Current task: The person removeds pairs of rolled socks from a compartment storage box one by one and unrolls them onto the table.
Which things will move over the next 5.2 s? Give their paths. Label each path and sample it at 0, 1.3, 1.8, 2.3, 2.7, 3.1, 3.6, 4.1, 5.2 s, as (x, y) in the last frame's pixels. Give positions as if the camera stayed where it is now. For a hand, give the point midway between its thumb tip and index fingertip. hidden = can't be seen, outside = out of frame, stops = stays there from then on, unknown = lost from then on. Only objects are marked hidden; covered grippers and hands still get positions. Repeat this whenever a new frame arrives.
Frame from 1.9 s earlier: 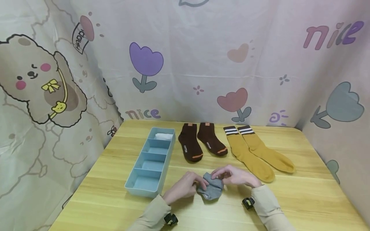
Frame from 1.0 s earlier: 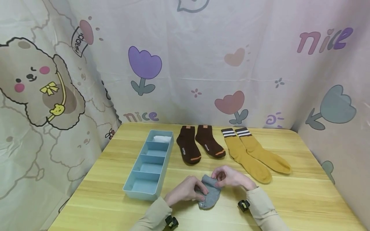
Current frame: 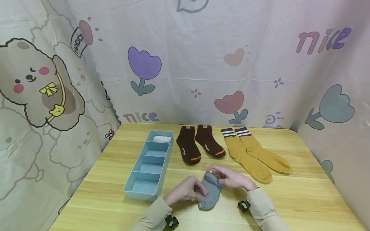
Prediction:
left hand: (203, 200) (200, 203) (200, 203) (200, 203) (200, 203) (200, 204) (200, 203) (198, 201) (194, 186)
right hand: (210, 179) (210, 184) (209, 180) (209, 182) (214, 179) (218, 176) (221, 178) (226, 180) (236, 203)

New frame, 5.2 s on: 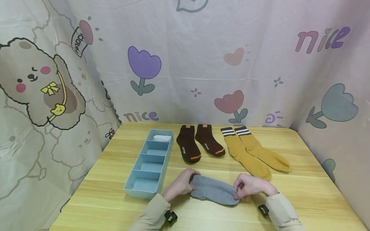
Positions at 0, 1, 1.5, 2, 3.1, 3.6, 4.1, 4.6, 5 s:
gray ankle sock: (214, 190) (213, 193) (215, 188) (222, 181) (230, 178) (229, 179) (227, 179) (230, 179) (238, 180)
gray ankle sock: (213, 194) (210, 195) (208, 197) (213, 197) (213, 197) (215, 195) (212, 194) (216, 199) (226, 200)
left hand: (194, 184) (191, 181) (190, 177) (198, 169) (211, 172) (212, 181) (209, 182) (215, 184) (224, 184)
right hand: (235, 201) (230, 212) (232, 210) (241, 201) (244, 187) (234, 193) (229, 195) (232, 197) (242, 201)

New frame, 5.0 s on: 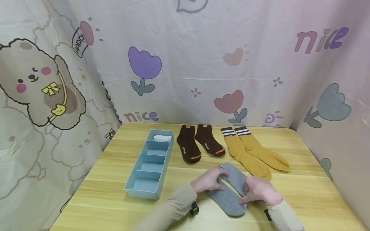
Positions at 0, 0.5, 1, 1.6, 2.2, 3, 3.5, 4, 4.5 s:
gray ankle sock: (238, 178) (250, 178) (258, 177) (259, 178) (258, 179) (267, 180) stops
gray ankle sock: (227, 200) (245, 201) (254, 199) (256, 198) (262, 199) stops
left hand: (224, 184) (239, 187) (248, 185) (244, 184) (232, 171) (187, 160) (146, 146) (136, 154) (135, 161)
right hand: (242, 200) (259, 198) (269, 195) (273, 196) (262, 187) (223, 160) (206, 149) (192, 143) (174, 140)

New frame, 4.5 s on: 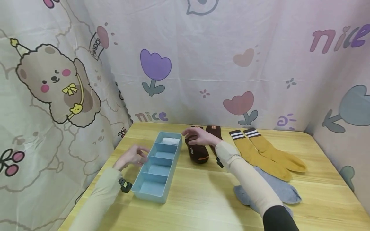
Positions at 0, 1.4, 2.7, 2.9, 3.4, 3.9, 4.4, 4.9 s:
pair of white socks: (171, 141) (171, 144) (170, 144) (172, 142) (188, 167) (202, 181) (207, 181) (210, 186)
light blue compartment storage box: (158, 167) (160, 173) (159, 174) (155, 172) (148, 168) stops
left hand: (144, 159) (145, 165) (144, 164) (140, 163) (143, 159) (187, 187) (193, 188) (198, 188)
right hand: (181, 140) (160, 148) (161, 144) (162, 142) (177, 166) (194, 180) (203, 179) (206, 182)

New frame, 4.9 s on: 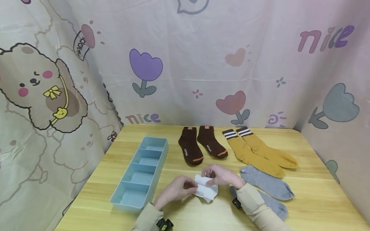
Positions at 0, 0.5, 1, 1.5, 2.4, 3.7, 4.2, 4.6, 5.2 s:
pair of white socks: (206, 188) (207, 191) (206, 191) (204, 194) (202, 195) (201, 195) (200, 193) (195, 190) (192, 192)
left hand: (194, 191) (197, 202) (198, 202) (192, 202) (190, 199) (188, 201) (184, 198) (177, 187) (173, 176)
right hand: (201, 184) (202, 184) (202, 181) (202, 187) (204, 178) (208, 174) (208, 172) (212, 183) (210, 200)

